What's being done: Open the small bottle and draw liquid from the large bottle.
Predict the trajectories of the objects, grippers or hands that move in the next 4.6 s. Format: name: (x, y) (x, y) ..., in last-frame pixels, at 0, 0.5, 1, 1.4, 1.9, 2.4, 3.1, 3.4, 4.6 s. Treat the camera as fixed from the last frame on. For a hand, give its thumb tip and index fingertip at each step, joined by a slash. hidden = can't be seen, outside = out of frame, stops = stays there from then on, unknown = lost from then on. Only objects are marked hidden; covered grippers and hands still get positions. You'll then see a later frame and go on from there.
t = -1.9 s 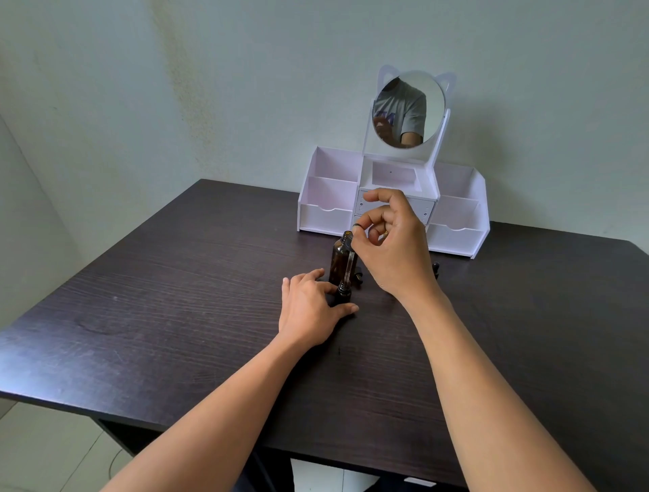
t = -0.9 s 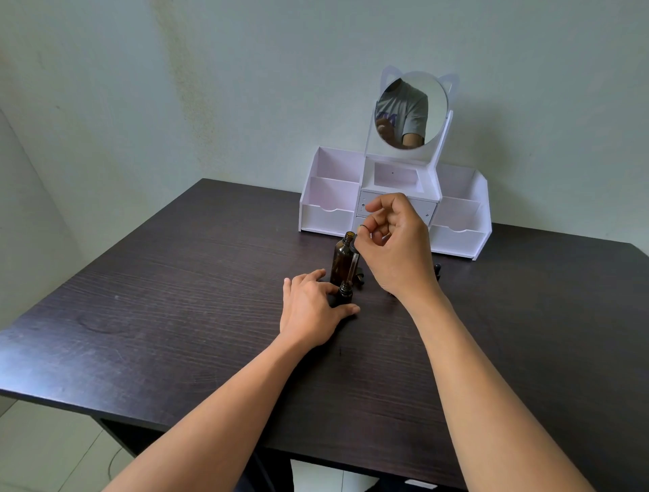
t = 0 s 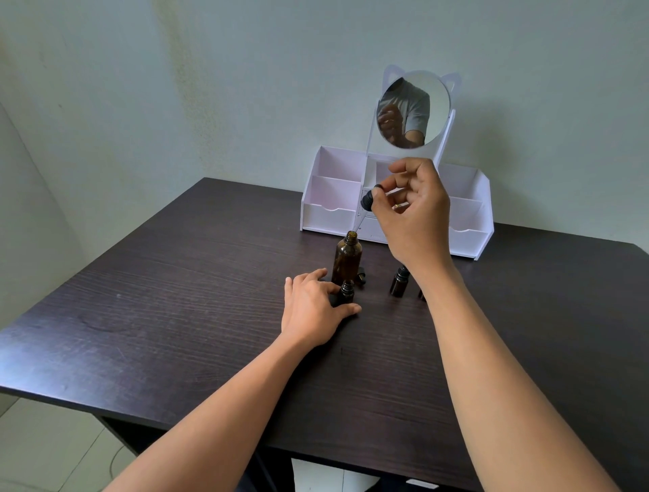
large black-capped glass dropper: (368, 203) (352, 228) stops
small black dropper cap: (361, 278) (361, 278) (361, 278) (362, 277) (380, 232) (365, 241) (351, 274) (348, 280) (348, 283)
right hand: (376, 189)/(392, 170) (358, 216)/(361, 196) (367, 257)/(362, 254) (362, 277)/(365, 268) (392, 228)/(386, 227) (375, 227)/(368, 207) (355, 262)/(344, 247) (351, 270)/(340, 257) (339, 270)/(341, 253)

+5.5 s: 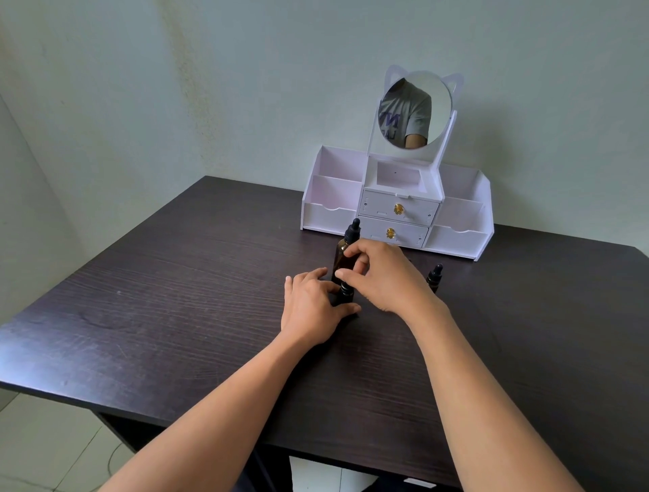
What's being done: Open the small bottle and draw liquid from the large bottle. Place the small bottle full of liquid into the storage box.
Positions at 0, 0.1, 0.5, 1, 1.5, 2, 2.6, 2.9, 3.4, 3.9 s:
small amber glass bottle: (345, 295) (346, 295) (344, 295) (345, 295) (341, 299) (341, 296) (363, 288) (406, 239) (432, 174) (423, 180)
small black dropper cap: (348, 283) (348, 282) (348, 283) (350, 278) (351, 278) (351, 276) (375, 267) (421, 216) (447, 153) (436, 164)
left hand: (359, 302)/(340, 286) (360, 303)/(340, 286) (360, 302)/(340, 285) (359, 302)/(341, 285) (355, 301)/(344, 284) (352, 299)/(344, 281) (358, 305)/(330, 277) (360, 283)/(322, 253) (363, 272)/(339, 270) (365, 274)/(343, 262)
right hand: (338, 269)/(340, 249) (342, 270)/(340, 247) (346, 274)/(340, 250) (347, 285)/(335, 256) (336, 282)/(344, 265) (337, 275)/(345, 261) (357, 267)/(366, 258) (401, 218)/(411, 206) (439, 156)/(437, 151) (433, 169)/(429, 160)

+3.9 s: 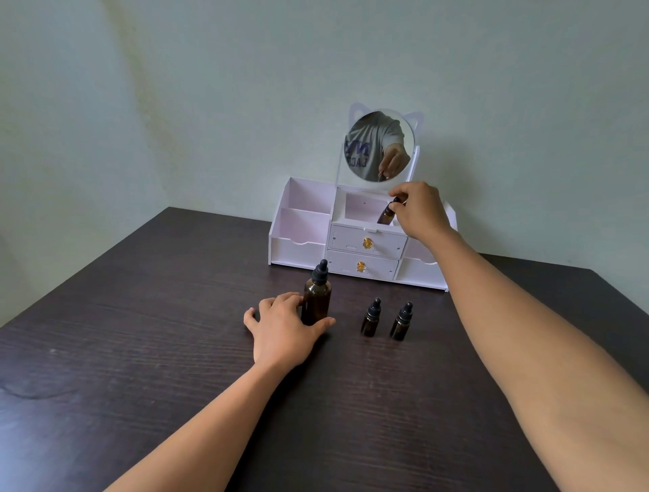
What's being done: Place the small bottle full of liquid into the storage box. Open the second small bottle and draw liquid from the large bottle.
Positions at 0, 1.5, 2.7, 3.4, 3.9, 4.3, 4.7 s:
small black dropper cap: (398, 201) (386, 217) stops
small amber glass bottle: (369, 326) (369, 326) (353, 334) (301, 344) (303, 345) stops
small black dropper cap: (375, 308) (375, 308) (360, 311) (308, 322) stops
left hand: (332, 313)/(310, 300) (333, 312)/(304, 296) (328, 329)/(289, 294) (321, 336)/(302, 331) (318, 338)/(304, 333) stops
right hand: (397, 203)/(392, 194) (391, 202)/(391, 194) (350, 307)/(352, 298) (294, 318)/(309, 311) (300, 322)/(302, 313) (302, 327)/(297, 316) (308, 323)/(300, 301)

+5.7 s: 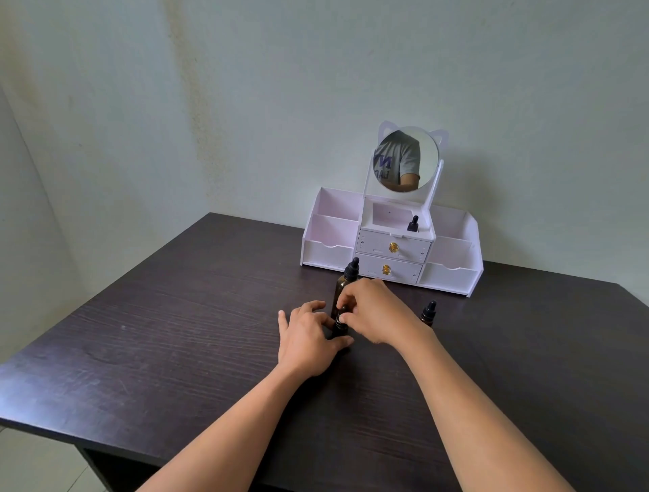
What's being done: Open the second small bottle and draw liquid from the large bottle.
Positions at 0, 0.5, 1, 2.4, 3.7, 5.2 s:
small black dropper cap: (344, 313) (345, 316) (343, 308) (363, 314) (369, 312) (369, 312)
right hand: (340, 314)/(335, 307) (351, 306)/(334, 297) (336, 307)/(334, 291) (368, 313)/(371, 308) (355, 255)/(357, 262) (350, 258)/(355, 259)

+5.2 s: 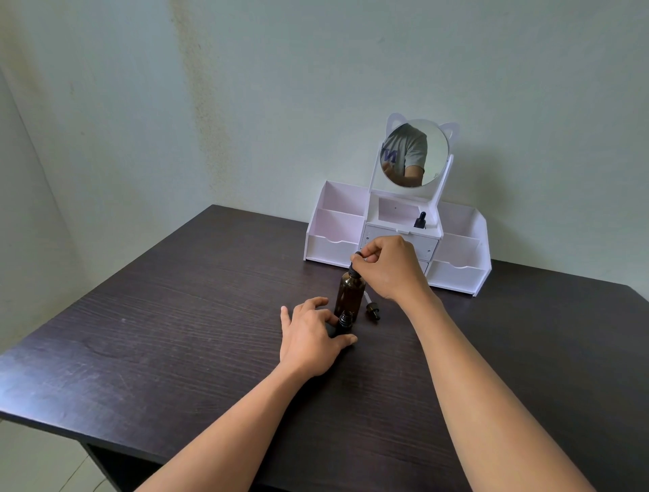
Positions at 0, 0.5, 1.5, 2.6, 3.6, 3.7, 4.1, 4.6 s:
large black-capped glass dropper: (355, 269) (355, 268) (359, 255) (374, 247) (361, 272) stops
right hand: (355, 253)/(360, 255) (358, 253)/(360, 255) (361, 243)/(363, 249) (380, 229)/(382, 238) (364, 255)/(366, 262) stops

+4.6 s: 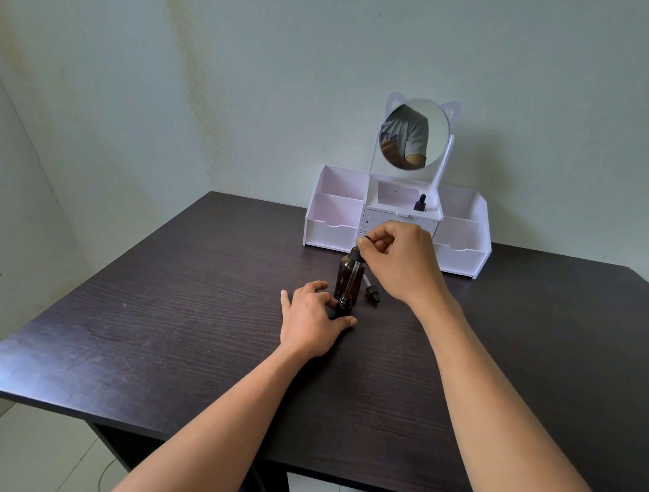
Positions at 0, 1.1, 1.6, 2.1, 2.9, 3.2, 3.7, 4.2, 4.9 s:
large black-capped glass dropper: (359, 255) (360, 238) (356, 241) (354, 250) (354, 251) (354, 252) (353, 253) (369, 210) (372, 240)
right hand: (362, 237)/(365, 245) (364, 221)/(363, 231) (358, 226)/(360, 234) (357, 233)/(358, 238) (354, 236)/(357, 243) (356, 237)/(357, 243) (354, 237)/(358, 238) (374, 193)/(377, 199) (378, 224)/(382, 228)

